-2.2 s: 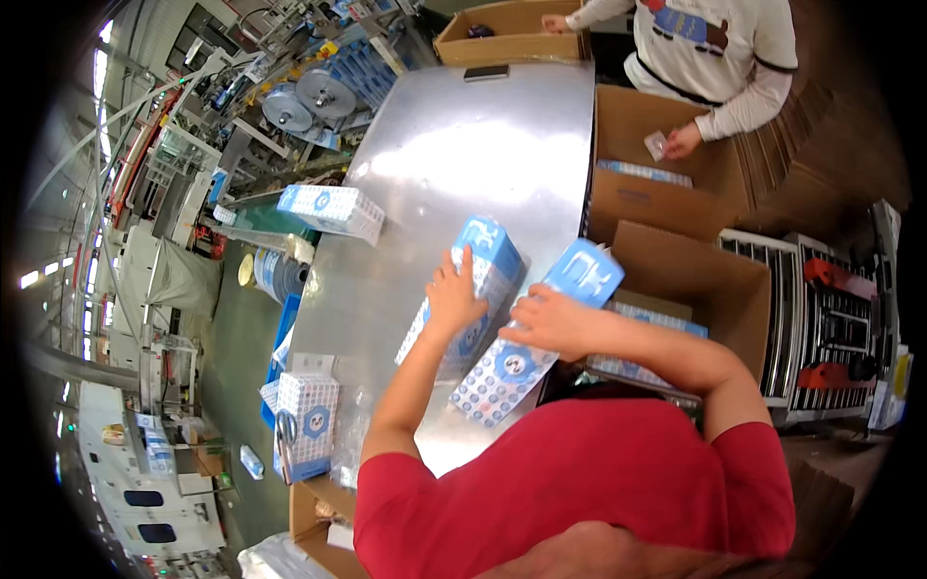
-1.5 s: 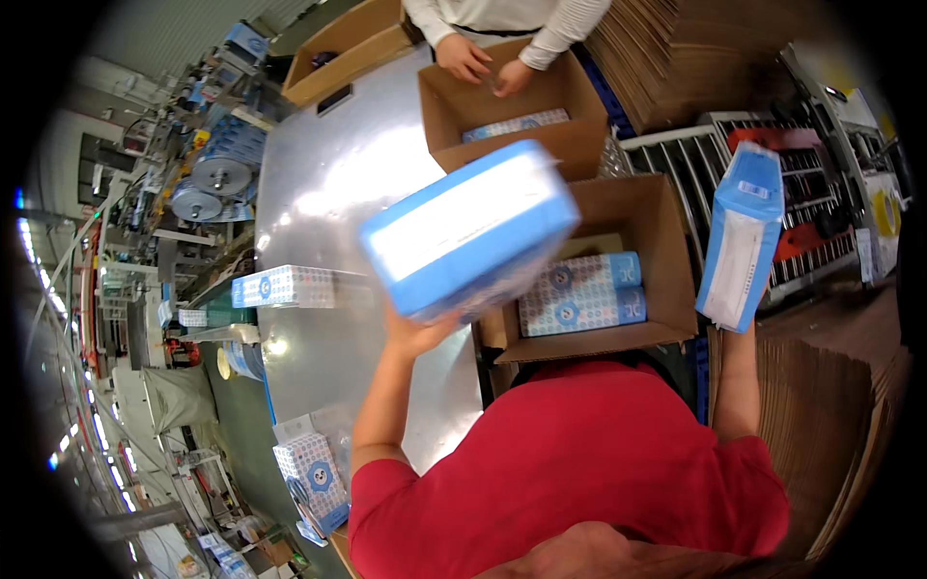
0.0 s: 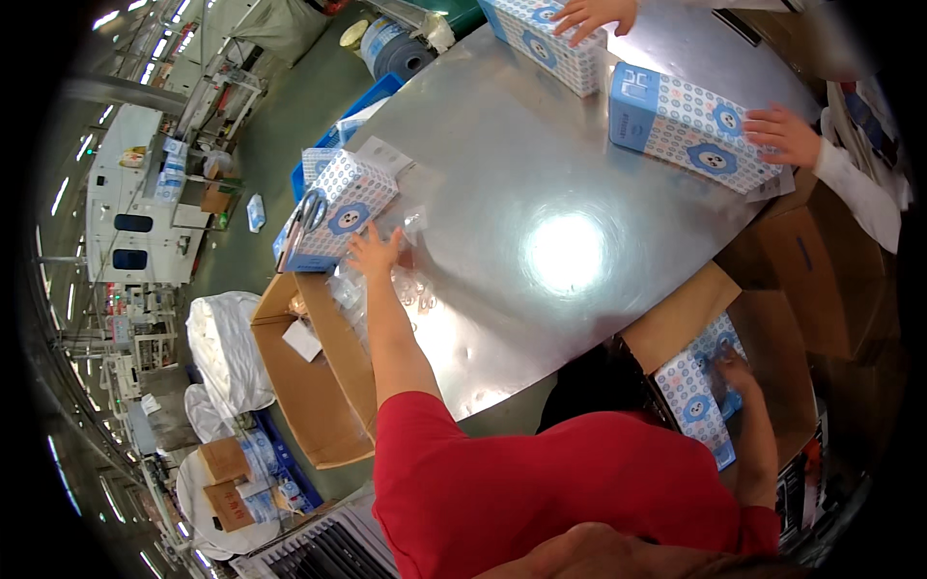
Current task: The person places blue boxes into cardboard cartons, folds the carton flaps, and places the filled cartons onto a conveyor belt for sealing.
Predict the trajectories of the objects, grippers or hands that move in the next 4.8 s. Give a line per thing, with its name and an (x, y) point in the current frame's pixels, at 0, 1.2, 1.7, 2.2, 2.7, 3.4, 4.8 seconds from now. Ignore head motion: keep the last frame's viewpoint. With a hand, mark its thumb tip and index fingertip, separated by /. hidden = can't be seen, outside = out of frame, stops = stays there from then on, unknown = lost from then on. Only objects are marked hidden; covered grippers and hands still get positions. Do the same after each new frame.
small clear adhesive hook: hidden (499, 250) (487, 279) (666, 312) hidden hidden hidden
small clear adhesive hook: hidden (511, 225) (536, 278) hidden hidden hidden hidden
left hand: (401, 232)/(373, 221) (476, 259)/(471, 241) (485, 284)/(483, 277) (649, 325)/(662, 321) (679, 342)/(682, 341) (647, 345)/(663, 342) (600, 271)/(604, 235)
right hand: (715, 362)/(725, 343) (532, 277)/(501, 228) (540, 285)/(543, 276) (710, 339)/(714, 336) (703, 352)/(709, 344) (692, 353)/(687, 330) (675, 381)/(693, 370)

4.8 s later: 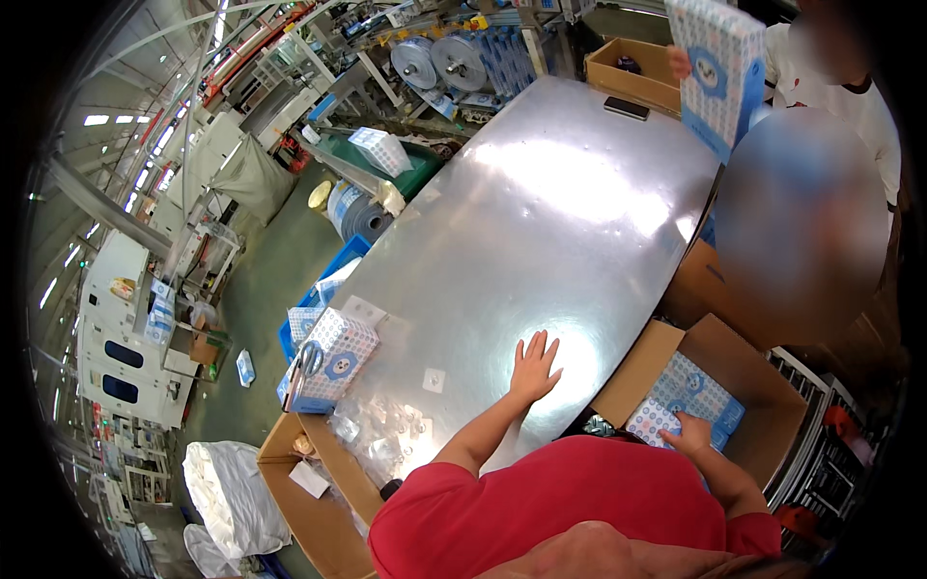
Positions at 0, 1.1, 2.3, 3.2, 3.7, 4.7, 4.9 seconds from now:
blue and white tissue pack: (380, 151) (482, 211) (575, 328) (604, 379) (801, 485) (720, 383) (720, 383)
blue and white tissue pack: hidden (335, 138) (433, 163) (534, 318) (767, 336) (794, 414) (794, 414)
brown cardboard carton: (702, 402) (702, 402) (702, 402) (702, 402) (702, 402) (710, 421) (731, 431)
left hand: (560, 370)/(555, 340) (512, 219)/(501, 203) (478, 201)/(443, 204) (530, 318)/(529, 263) (664, 358)/(680, 296) (670, 379)/(681, 348) (699, 409)/(713, 379)
right hand: (660, 435)/(676, 419) (663, 440)/(674, 427) (601, 352)/(572, 310) (611, 389)/(590, 357) (795, 513)/(803, 484) (796, 433)/(820, 427) (737, 462)/(768, 443)

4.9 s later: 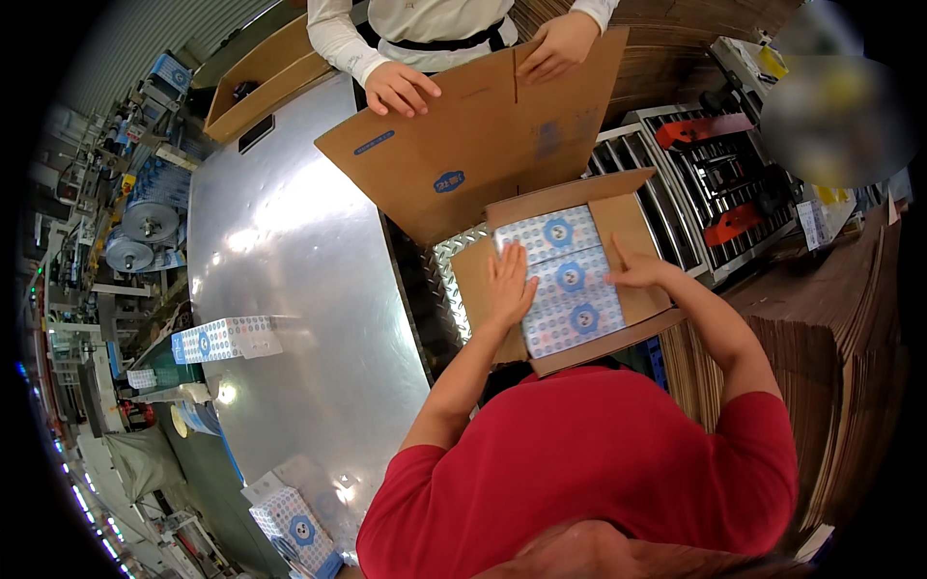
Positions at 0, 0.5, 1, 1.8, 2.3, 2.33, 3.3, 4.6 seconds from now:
brown cardboard carton: (565, 272) (592, 267) (590, 257) (694, 175) (738, 147) (749, 163) (749, 163) hidden
left hand: (523, 282)/(508, 250) (562, 292)/(553, 253) (557, 220)/(554, 202) (638, 211)/(609, 185) (678, 164)/(667, 151) (675, 177)/(667, 167) (515, 344)/(517, 332) (538, 301)/(541, 294)
right hand: (606, 277)/(620, 229) (626, 303)/(620, 253) (625, 259)/(663, 223) (690, 166)/(696, 145) (702, 196)/(705, 179) (701, 217)/(703, 202) unknown

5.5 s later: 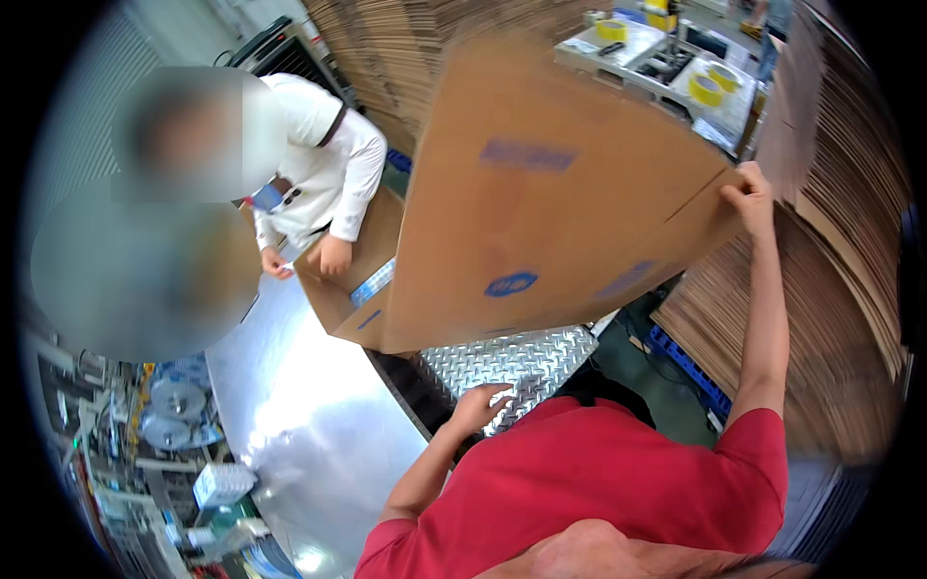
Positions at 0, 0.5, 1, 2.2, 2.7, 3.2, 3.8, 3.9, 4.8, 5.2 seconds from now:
brown cardboard carton: (550, 203) (490, 319) (441, 360) (485, 321) (544, 295) (459, 352) (427, 353) stops
blue and white tissue pack: hidden hidden hidden (205, 483) (205, 483) (205, 483) (217, 465) (215, 467) (196, 470) (259, 490)
blue and white tissue pack: hidden hidden hidden hidden hidden hidden (186, 527) (186, 527) (186, 527) (254, 480)
left hand: (506, 400)/(504, 381) (428, 323)/(414, 311) (427, 425)/(407, 421) (516, 353)/(490, 317) (491, 376)/(466, 354) (430, 419)/(432, 427) (237, 459)/(226, 466) (236, 444)/(223, 448) (329, 456)/(329, 456) (243, 455)/(232, 455)
right hand: (714, 195)/(725, 186) (554, 303)/(540, 276) (494, 394)/(463, 390) (608, 237)/(594, 251) (623, 241)/(607, 234) (532, 294)/(520, 286) (501, 300)/(470, 272) (485, 320)/(453, 303) (400, 387)/(378, 390) (384, 457)/(354, 483)

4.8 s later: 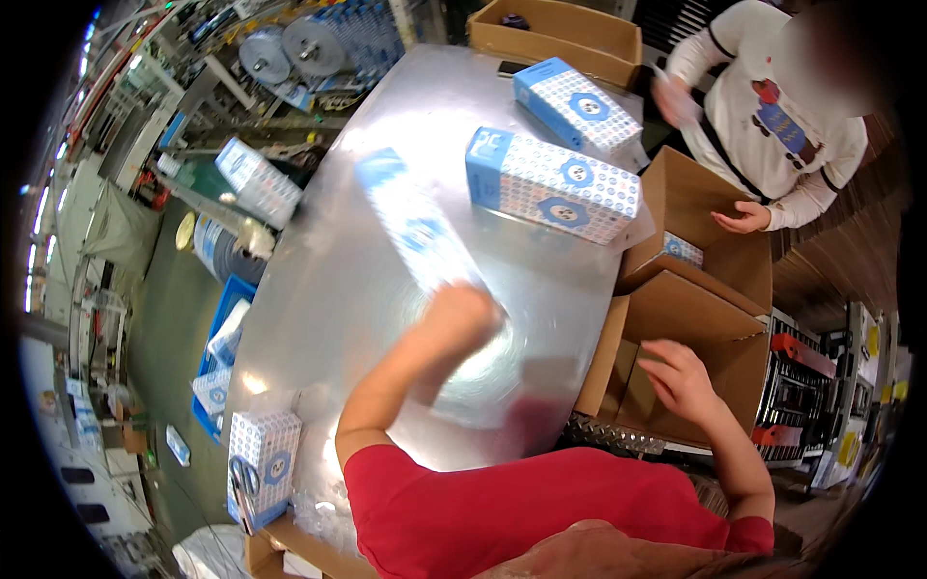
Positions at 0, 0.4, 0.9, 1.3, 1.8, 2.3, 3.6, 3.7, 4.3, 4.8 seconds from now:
blue and white tissue pack: (420, 232) (504, 390) (587, 440) (791, 354) (794, 401) (690, 389) hidden hidden hidden hidden
blue and white tissue pack: (261, 182) (334, 214) (498, 310) (522, 306) (648, 429) (636, 422) (623, 414) stops
blue and white tissue pack: hidden hidden (205, 198) (205, 198) (205, 198) (205, 198) (565, 405) (565, 402) (569, 397) (596, 431)
blue and white tissue pack: hidden hidden hidden hidden hidden (223, 190) (223, 190) (223, 190) (364, 243) (552, 406)
left hand: (480, 314)/(478, 312) (369, 183)/(354, 167) (458, 357)/(453, 331) (497, 328)/(518, 287) (627, 428)/(656, 399) (621, 435)/(624, 413) (391, 290)/(355, 274) (350, 258)/(305, 257) (421, 296)/(426, 294) (460, 374)/(458, 322)
right hand: (653, 379)/(643, 362) (537, 387)/(483, 376) (548, 372)/(508, 354) (757, 394)/(766, 346) (781, 434)/(771, 406) (647, 398)/(631, 365) (562, 389)/(531, 353) (562, 388)/(531, 354) (562, 388)/(532, 350) (573, 415)/(545, 393)

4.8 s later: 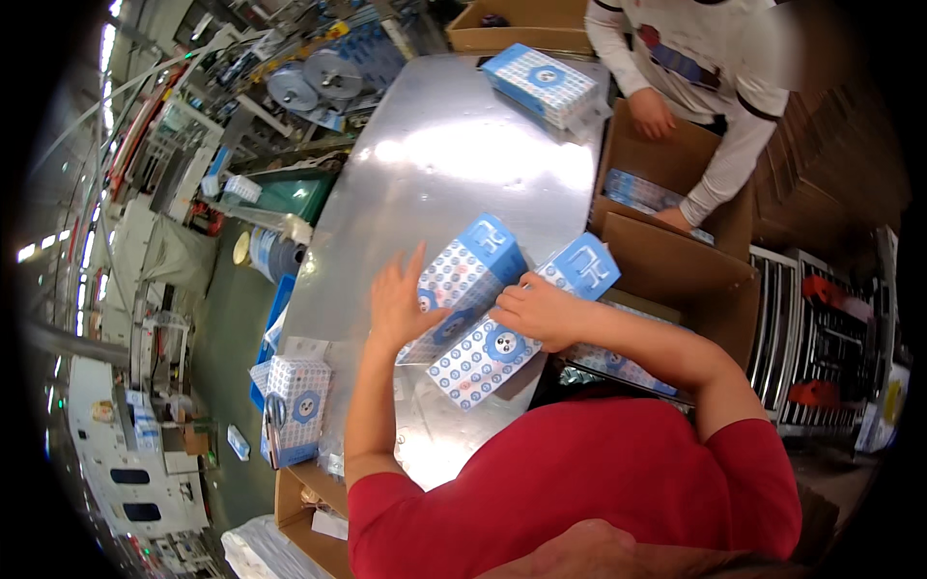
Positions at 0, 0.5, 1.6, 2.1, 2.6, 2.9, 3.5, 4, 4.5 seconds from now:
blue and white tissue pack: (521, 323) (814, 340) (634, 311) stops
blue and white tissue pack: (461, 287) (705, 291) (634, 370) stops
left hand: (434, 300)/(419, 252) (607, 331)/(640, 271) (421, 437)/(393, 430) (384, 399)/(372, 393) (415, 403)/(392, 393) (427, 415)/(423, 412) (432, 412)/(426, 400) (404, 414)/(392, 412) (372, 444)/(363, 441)
right hand: (539, 336)/(502, 310) (824, 361)/(812, 333) (649, 347)/(645, 306) (660, 328)/(652, 314) (646, 321)/(637, 307) (652, 321)/(643, 306) (657, 324)/(646, 308) stops

